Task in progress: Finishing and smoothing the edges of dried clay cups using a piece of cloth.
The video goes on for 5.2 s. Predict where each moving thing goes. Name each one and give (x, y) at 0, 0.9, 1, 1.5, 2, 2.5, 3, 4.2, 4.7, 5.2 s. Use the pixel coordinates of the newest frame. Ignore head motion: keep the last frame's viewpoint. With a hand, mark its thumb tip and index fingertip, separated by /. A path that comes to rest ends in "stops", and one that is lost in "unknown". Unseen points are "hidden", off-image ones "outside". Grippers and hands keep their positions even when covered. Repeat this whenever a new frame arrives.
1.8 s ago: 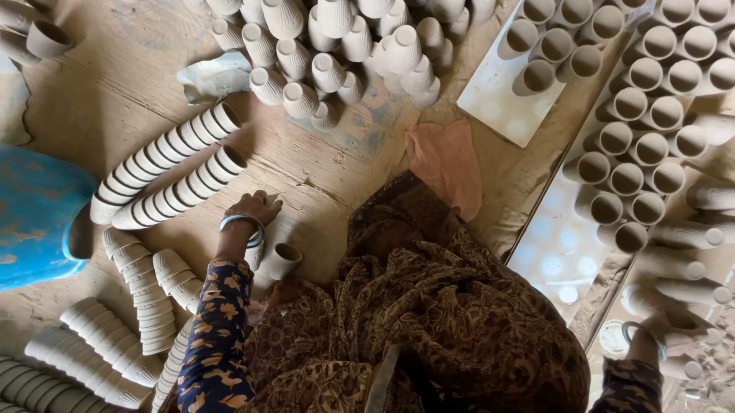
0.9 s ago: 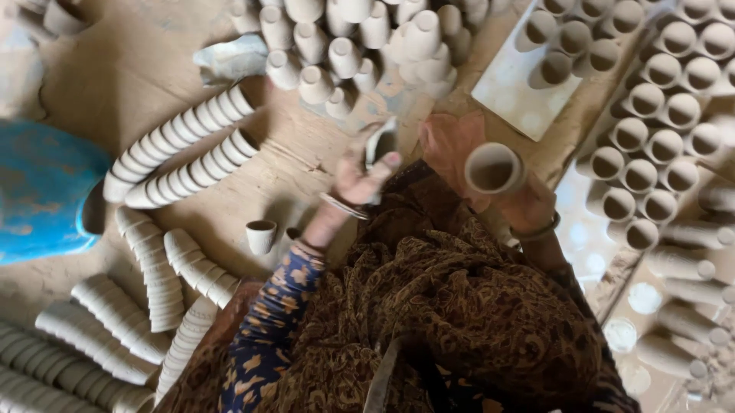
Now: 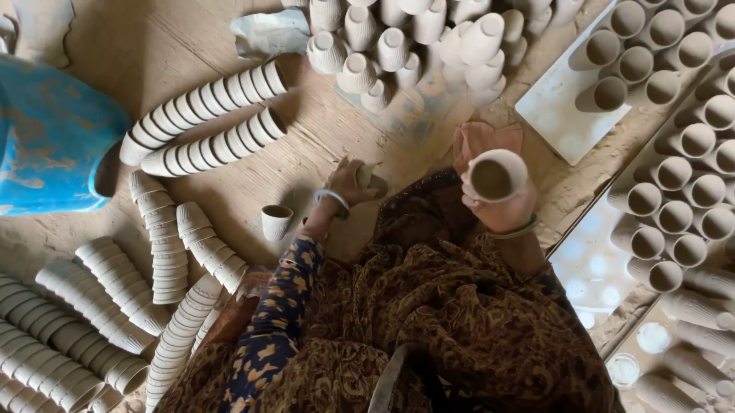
pale wiping cloth: (367, 176) (434, 200) (431, 174) (436, 172) (435, 163) (435, 170) (383, 143) (332, 196) (326, 163) (403, 161)
ribbed clay cup: (497, 178) (442, 200) (434, 203) (450, 199) (440, 198) (448, 196) (466, 161) (281, 223) stops
ribbed clay cup: (370, 186) (351, 199) (351, 199) (351, 199) (351, 199) (351, 199) hidden (379, 194) (392, 183) (429, 174)
left hand: (378, 194)/(366, 164) (444, 209)/(440, 172) (427, 169)/(435, 156) (428, 172)/(440, 166) (427, 160)/(435, 152) (432, 156)/(438, 159) (367, 138)/(393, 132) (326, 195)/(318, 191) (329, 180)/(331, 179) (405, 162)/(411, 162)
right hand: (522, 159)/(480, 158) (457, 179)/(445, 166) (453, 189)/(451, 172) (473, 174)/(463, 166) (473, 169)/(467, 156) (477, 172)/(472, 159) (483, 176)/(485, 145) (391, 210)/(402, 174) (398, 199)/(402, 174) (424, 194)/(437, 152)

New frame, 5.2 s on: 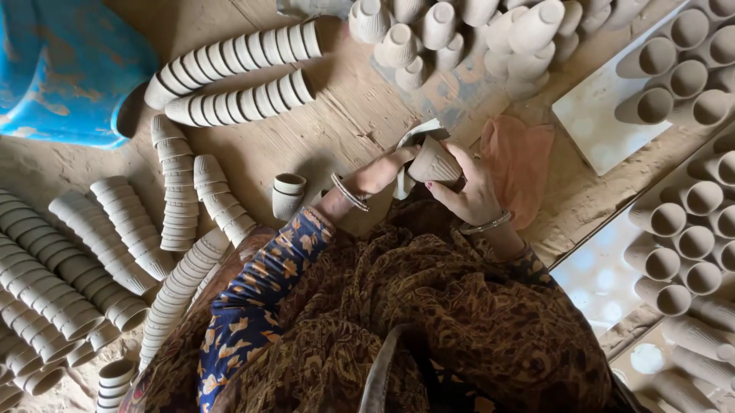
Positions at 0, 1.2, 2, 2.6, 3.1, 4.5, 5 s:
pale wiping cloth: (413, 149) (445, 155) (459, 213) (463, 202) (464, 188) (348, 146) (302, 183)
ribbed clay cup: (434, 162) (474, 168) (469, 193) (474, 189) (468, 167) (320, 132) (292, 190)
left hand: (415, 150)/(421, 150) (404, 159)/(434, 124) (464, 229)/(459, 177) (452, 195)/(453, 169) (449, 177)/(455, 147) (344, 153)/(337, 149) (304, 179)/(290, 176)
right hand: (431, 183)/(448, 140) (459, 182)/(489, 139) (484, 188)/(467, 175) (479, 177)/(450, 169) (481, 151)/(475, 130) (519, 186)/(519, 178) (577, 256)/(588, 257)

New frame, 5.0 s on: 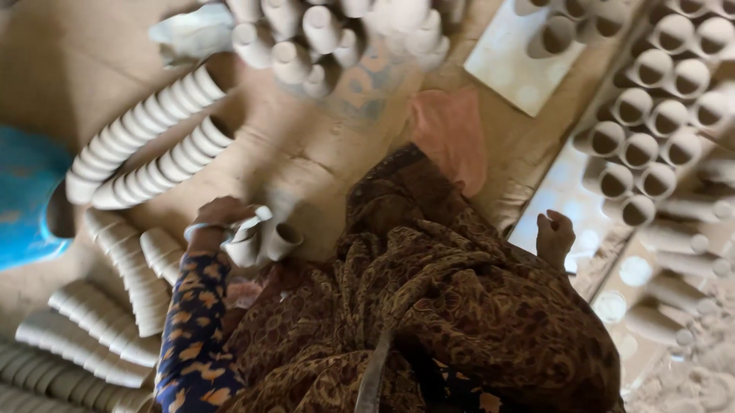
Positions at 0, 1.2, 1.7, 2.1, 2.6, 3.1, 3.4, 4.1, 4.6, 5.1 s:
pale wiping cloth: (257, 216) (255, 203) (303, 176) (304, 177) (304, 180) (313, 173) (310, 174) (298, 175) (293, 167) (297, 165)
ribbed clay cup: (242, 231) (109, 259) stops
ribbed clay cup: hidden (645, 316) (617, 285) (609, 281) (576, 276) (487, 184) (380, 131) (379, 116) (375, 141) (384, 139)
ribbed clay cup: hidden (674, 335) (645, 296) (646, 294) hidden hidden hidden (343, 138) (338, 165) (336, 180)
left hand: (258, 212)/(243, 212) (256, 202)/(255, 204) (304, 176)/(311, 178) (305, 177)/(312, 174) (306, 181)/(312, 178) (316, 178)/(323, 171) (309, 179)/(317, 173) (307, 173)/(314, 158) (289, 154)/(302, 150) (288, 152)/(301, 147)
right hand: (541, 214)/(552, 211) (629, 282)/(664, 302) (613, 281)/(652, 287) (607, 274)/(642, 276) (573, 271)/(599, 264) (481, 197)/(496, 168) (377, 153)/(381, 117) (371, 131)/(392, 101) (368, 153)/(382, 114) (380, 154)/(392, 109)

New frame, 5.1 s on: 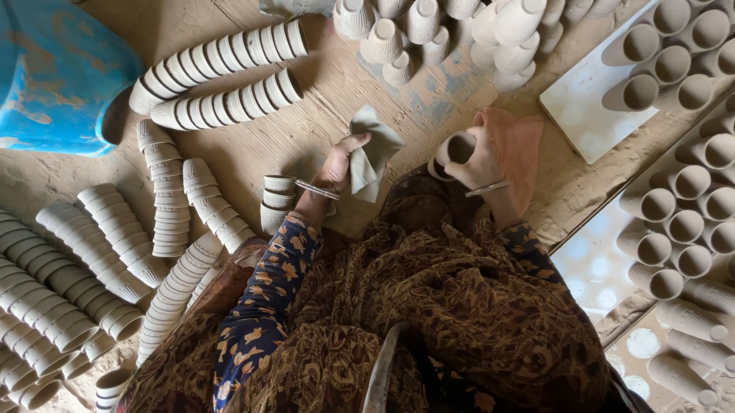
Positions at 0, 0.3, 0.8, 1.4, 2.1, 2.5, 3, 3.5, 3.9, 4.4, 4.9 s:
pale wiping cloth: (372, 151) (384, 150) (398, 170) (453, 202) (422, 182) (440, 202) (378, 156) (395, 183) (383, 181) (321, 167) (309, 170)
ribbed clay cup: (456, 150) (480, 155) (431, 167) (458, 185) (445, 186) (458, 183) (455, 155) (447, 154) (395, 147) (301, 144) (303, 164)
ribbed clay cup: (440, 171) (440, 171) (440, 171) (440, 171) (440, 171) (440, 171) (440, 171) (440, 171) (440, 171) (476, 163) (477, 167)
left hand: (369, 136)/(380, 135) (372, 133)/(387, 121) (393, 166)/(413, 127) (452, 188)/(428, 131) (435, 181)/(436, 152) (437, 189)/(442, 171) (364, 121)/(376, 106) (421, 160)/(430, 150) (410, 170)/(411, 164) (330, 164)/(310, 158) (345, 151)/(336, 149)
right hand: (448, 163)/(474, 124) (491, 155)/(474, 122) (439, 183)/(436, 147) (432, 190)/(452, 161) (455, 163)/(451, 163) (463, 163)/(449, 171) (473, 165)/(467, 143) (463, 164)/(464, 143) (460, 168)/(467, 150) (461, 166)/(490, 144) (499, 170)/(460, 149)

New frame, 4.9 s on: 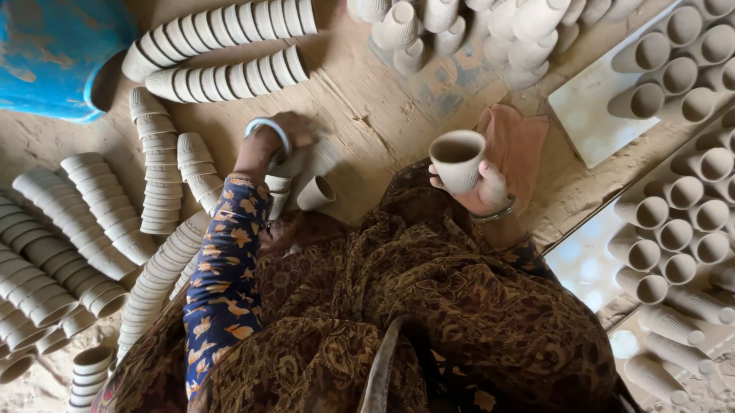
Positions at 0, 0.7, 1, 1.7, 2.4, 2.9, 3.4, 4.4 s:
pale wiping cloth: (293, 161) (420, 196) (425, 190) (408, 197) (446, 192) (376, 155) (400, 213) (286, 153)
ribbed clay cup: (284, 155) (264, 158) stops
ribbed clay cup: (458, 161) (447, 171) (441, 182) (430, 197) (453, 173) (441, 157) (441, 151) (266, 142)
left hand: (329, 141)/(320, 140) (430, 144)/(435, 128) (434, 183)/(438, 153) (422, 162)/(430, 151) (436, 164)/(433, 143) (376, 117)/(376, 99) (432, 206)/(446, 184) (291, 151)/(275, 151)
right hand: (485, 162)/(447, 141) (441, 168)/(443, 155) (437, 174)/(429, 171) (447, 166)/(442, 166) (465, 151)/(451, 157) (452, 171)/(456, 148) (452, 173)/(460, 142) outside/(497, 314)

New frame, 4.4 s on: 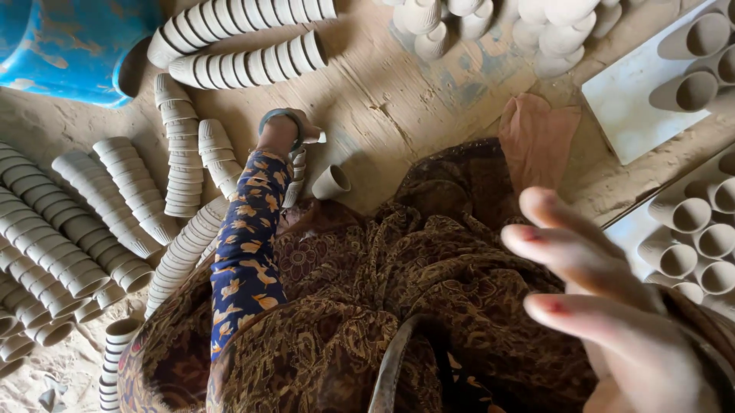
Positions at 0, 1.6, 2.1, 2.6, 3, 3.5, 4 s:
pale wiping cloth: (311, 137) (378, 140) (386, 143) (400, 140) (423, 154) (435, 190) (412, 201)
ribbed clay cup: hidden hidden hidden (660, 375) (607, 317) (483, 129) (450, 171)
left hand: (316, 135)/(301, 134) (390, 151)/(389, 135) (392, 154)/(389, 134) (397, 152)/(388, 139) (423, 165)/(418, 152) (467, 179)/(484, 166) (431, 176)/(441, 172)
right hand: outside/(529, 297) (614, 218)/(668, 235) unknown

